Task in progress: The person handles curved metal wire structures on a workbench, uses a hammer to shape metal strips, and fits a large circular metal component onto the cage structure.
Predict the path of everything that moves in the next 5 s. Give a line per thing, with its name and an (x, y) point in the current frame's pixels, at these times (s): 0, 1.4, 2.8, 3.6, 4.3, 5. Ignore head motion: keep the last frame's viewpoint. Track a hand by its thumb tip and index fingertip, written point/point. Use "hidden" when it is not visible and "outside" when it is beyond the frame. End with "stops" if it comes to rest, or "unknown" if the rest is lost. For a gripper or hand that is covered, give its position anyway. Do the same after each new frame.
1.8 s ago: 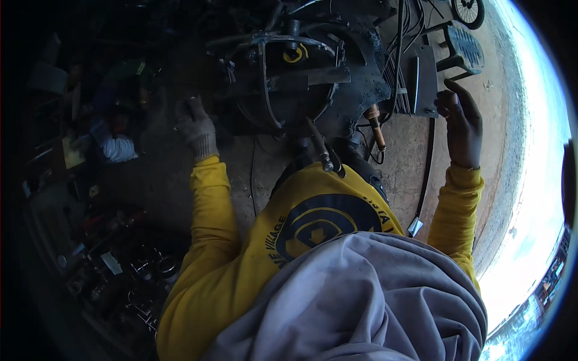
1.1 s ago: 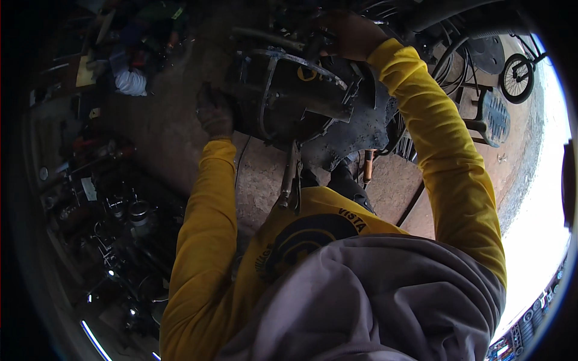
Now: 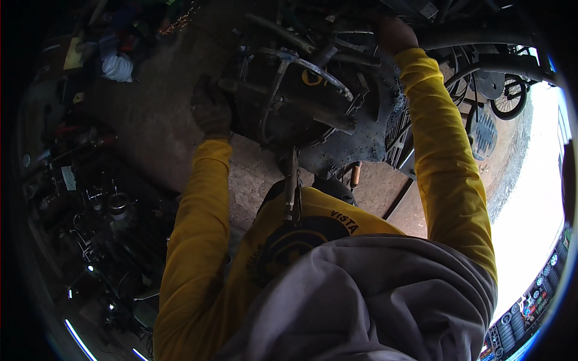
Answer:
curved metal tube: (282, 32) (282, 32) (306, 13) (291, 14) hidden hidden
right hand: (370, 25)/(362, 16) (339, 5)/outside (347, 28)/(341, 16) (314, 39)/(304, 37) (308, 42)/(301, 41) (312, 40)/(306, 40)

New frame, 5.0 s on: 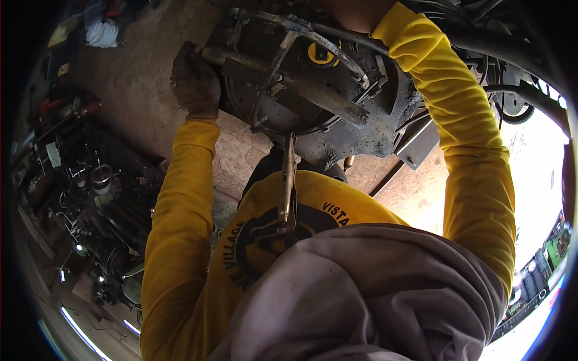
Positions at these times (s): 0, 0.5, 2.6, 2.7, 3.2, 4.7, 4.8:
right hand: (324, 7)/(317, 5) (325, 12)/(306, 7) (289, 70)/(269, 62) (288, 69)/(268, 62) (287, 72)/(268, 65) stops

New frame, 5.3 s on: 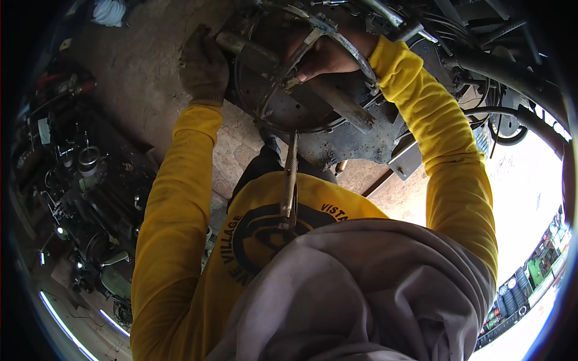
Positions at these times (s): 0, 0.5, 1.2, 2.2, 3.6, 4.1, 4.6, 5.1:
right hand: (298, 76)/(280, 63) (299, 74)/(280, 60) (297, 85)/(283, 70) (371, 14)/outside (403, 37)/(400, 31) (409, 39)/(409, 38) (409, 39)/(403, 34) (416, 40)/(410, 34)

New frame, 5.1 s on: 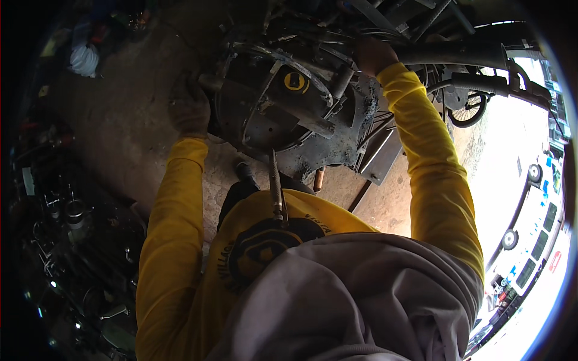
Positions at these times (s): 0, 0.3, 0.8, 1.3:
right hand: (358, 54)/(353, 51) (373, 62)/(372, 55) (355, 67)/(357, 52) (369, 75)/(378, 58)

